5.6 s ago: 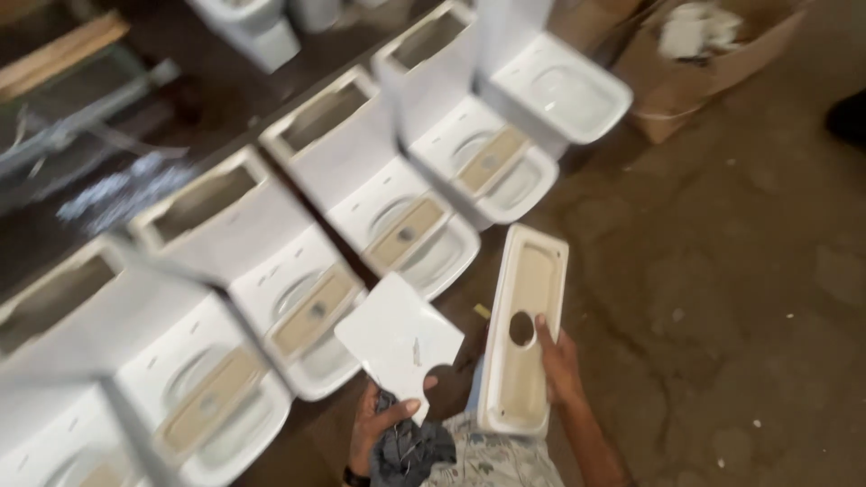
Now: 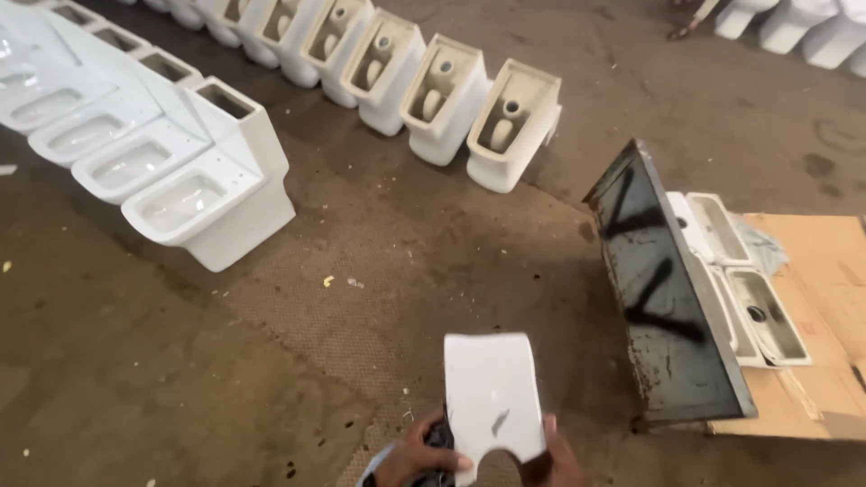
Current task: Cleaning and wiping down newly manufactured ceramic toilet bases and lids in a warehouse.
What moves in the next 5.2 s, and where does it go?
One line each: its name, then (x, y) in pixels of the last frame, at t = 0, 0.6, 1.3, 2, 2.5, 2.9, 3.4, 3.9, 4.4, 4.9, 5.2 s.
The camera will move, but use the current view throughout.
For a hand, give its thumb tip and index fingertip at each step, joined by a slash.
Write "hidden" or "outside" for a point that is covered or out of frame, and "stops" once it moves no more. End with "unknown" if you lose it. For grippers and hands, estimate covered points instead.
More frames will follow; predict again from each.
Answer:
broken white ceramic lid piece: (492, 396) (552, 149) (596, 36) outside outside outside outside outside stops
dark grey rag: (436, 453) (524, 199) (585, 66) (606, 4) (636, 10) (653, 6) (641, 10) (618, 7) stops
small metal scraper blade: (499, 422) (562, 162) (604, 47) outside (674, 2) outside outside outside outside stops
left hand: (461, 455)/(474, 412) (543, 173)/(540, 175) (596, 51)/(587, 57) outside/(624, 7) outside/(644, 9) outside/(638, 3) outside/(617, 4) outside/(602, 2) stops

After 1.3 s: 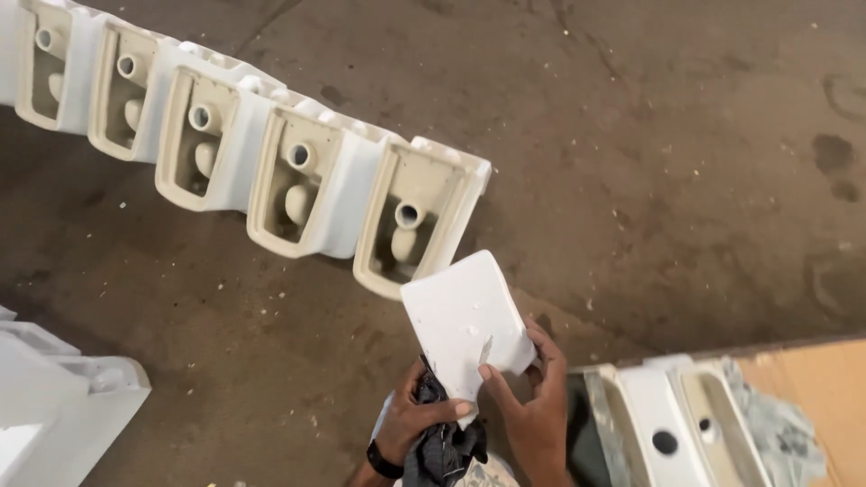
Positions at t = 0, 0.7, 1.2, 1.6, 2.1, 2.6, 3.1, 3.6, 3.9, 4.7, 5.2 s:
broken white ceramic lid piece: (467, 325) (553, 130) (590, 109) (557, 102) (519, 112) (485, 113) (469, 120) (469, 121) (471, 121) (476, 121) (479, 118)
dark grey rag: (442, 444) (492, 184) (555, 167) (584, 169) (563, 183) (518, 186) (505, 196) stops
small metal scraper blade: (486, 350) (579, 153) (625, 124) (595, 91) (556, 86) (508, 124) (488, 93) (489, 98) (491, 98) stops
left hand: (463, 404)/(458, 360) (523, 163)/(531, 162) (577, 143)/(572, 137) (588, 137)/(559, 133) (560, 148)/(521, 143) (520, 151)/(491, 145) (506, 160)/(483, 153) stops
right hand: (486, 371)/(528, 329) (576, 157)/(600, 152) (635, 130)/(640, 123) (608, 98)/(610, 87) (569, 93)/(562, 75) (520, 131)/(513, 117) (502, 103)/(492, 84) (502, 107)/(493, 90) stops

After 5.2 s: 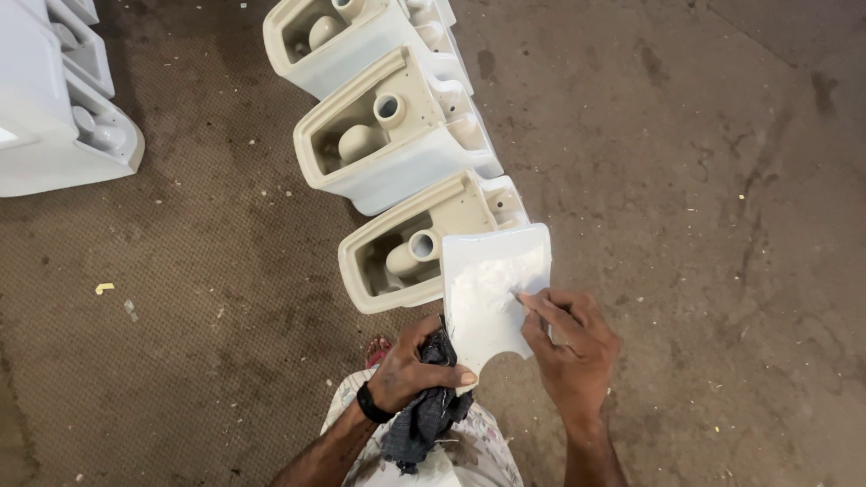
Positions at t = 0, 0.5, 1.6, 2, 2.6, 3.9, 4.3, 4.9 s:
small metal scraper blade: (518, 296) (507, 305) (501, 314) (514, 313) (511, 315) (498, 317) (513, 307) (532, 295)
right hand: (528, 313)/(528, 293) (521, 322)/(518, 300) (511, 331)/(512, 312) (518, 329)/(520, 312) (520, 334)/(522, 316) (512, 333)/(507, 314) (528, 323)/(527, 305) (546, 315)/(545, 299)

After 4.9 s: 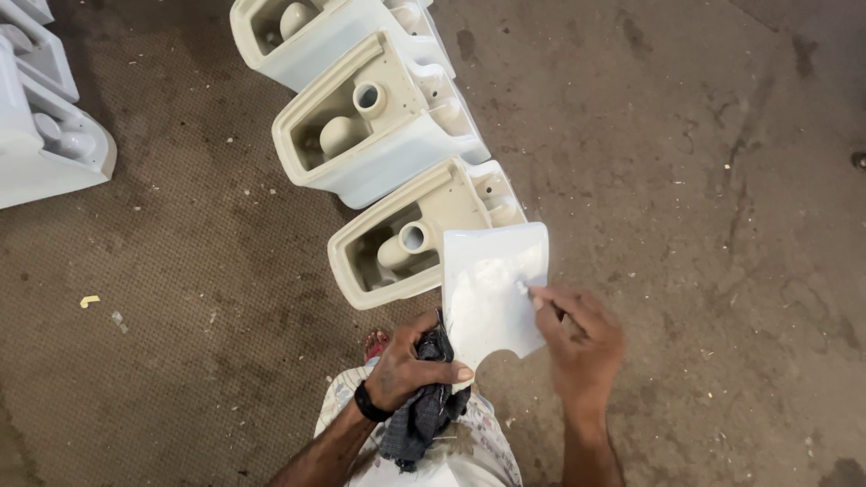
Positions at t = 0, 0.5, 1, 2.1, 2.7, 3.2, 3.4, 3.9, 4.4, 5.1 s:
broken white ceramic lid piece: (495, 291) (493, 299) (488, 302) (472, 294) (473, 290) (462, 261) (454, 260) (363, 312) (178, 334) outside
dark grey rag: (424, 407) (414, 412) (399, 410) (384, 406) (386, 400) (425, 393) (450, 397) (427, 433) (254, 464) (18, 422)
small metal scraper blade: (526, 288) (522, 287) (513, 287) (501, 281) (497, 274) (489, 254) (483, 248) (387, 293) (187, 324) outside
left hand: (464, 377)/(471, 327) (459, 386)/(471, 326) (447, 387)/(459, 326) (428, 379)/(448, 324) (426, 371)/(445, 320) (455, 350)/(451, 298) (466, 350)/(452, 301) (414, 384)/(387, 346) (226, 416)/(219, 361) outside
right hand: (542, 308)/(540, 292) (535, 306)/(538, 284) (527, 306)/(528, 284) (510, 301)/(514, 281) (509, 292)/(510, 271) (504, 270)/(502, 252) (498, 260)/(495, 242) (403, 294)/(392, 283) (208, 326)/(192, 310) outside

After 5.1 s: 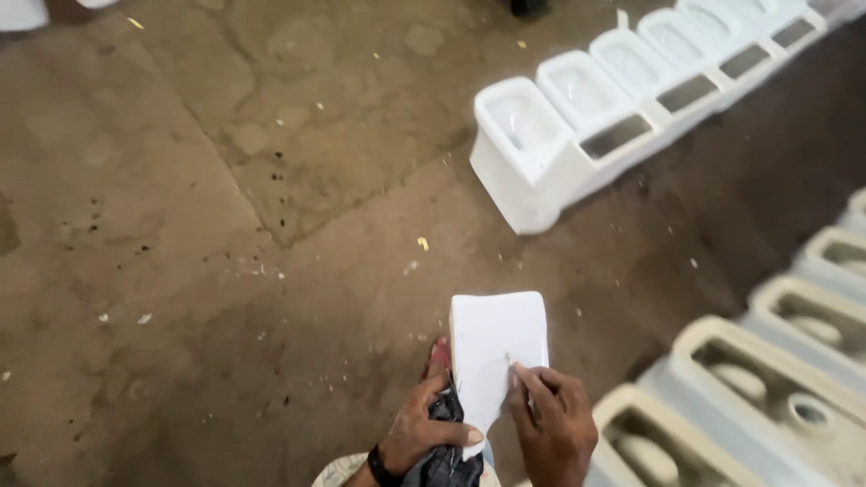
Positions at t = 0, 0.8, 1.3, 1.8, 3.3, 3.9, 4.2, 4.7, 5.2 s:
broken white ceramic lid piece: (497, 352) (475, 120) outside outside outside outside outside outside outside
dark grey rag: (445, 453) (467, 192) (423, 20) outside outside outside outside outside outside
small metal scraper blade: (510, 360) (488, 115) outside outside outside outside outside outside outside
left hand: (473, 433)/(481, 380) (480, 159)/(469, 148) outside outside outside outside outside outside outside
right hand: (517, 382)/(524, 364) (501, 126)/(501, 114) outside outside outside outside outside outside outside

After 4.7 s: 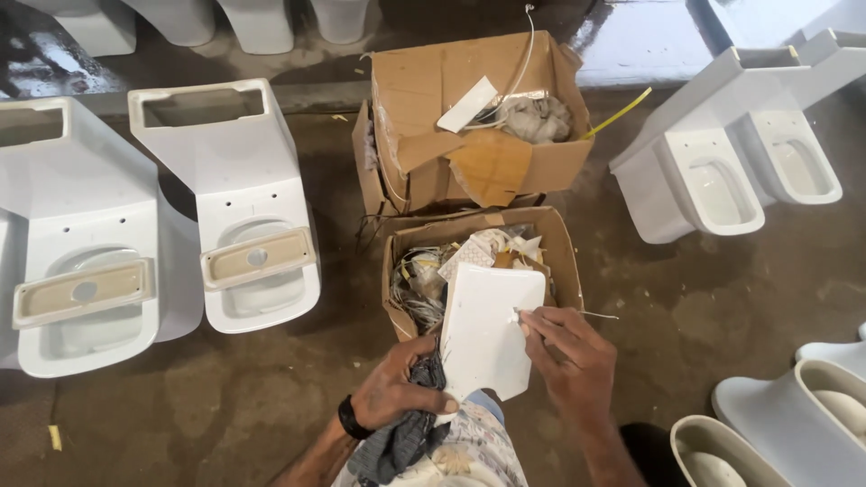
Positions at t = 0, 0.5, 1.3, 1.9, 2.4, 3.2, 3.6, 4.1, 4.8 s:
broken white ceramic lid piece: (490, 330) (546, 303) (572, 272) (579, 258) (585, 263) (539, 250) (492, 255) (459, 235) (590, 344)
dark grey rag: (403, 433) (458, 389) (498, 360) (513, 349) (513, 351) (497, 349) (476, 364) (462, 363) (526, 482)
small metal scraper blade: (517, 314) (574, 281) (602, 254) (616, 242) (608, 244) (600, 243) (563, 266) hidden hidden
left hand: (450, 409)/(463, 352) (506, 364)/(505, 318) (544, 338)/(539, 295) (551, 326)/(549, 284) (559, 329)/(553, 289) (526, 314)/(515, 274) (493, 320)/(481, 284) (483, 305)/(466, 279) (565, 430)/(566, 385)
right hand: (527, 335)/(527, 312) (590, 295)/(585, 276) (618, 266)/(613, 251) (630, 257)/(626, 243) (620, 260)/(617, 243) (614, 249)/(611, 232) (571, 270)/(568, 263) (488, 377)/(483, 368) outside

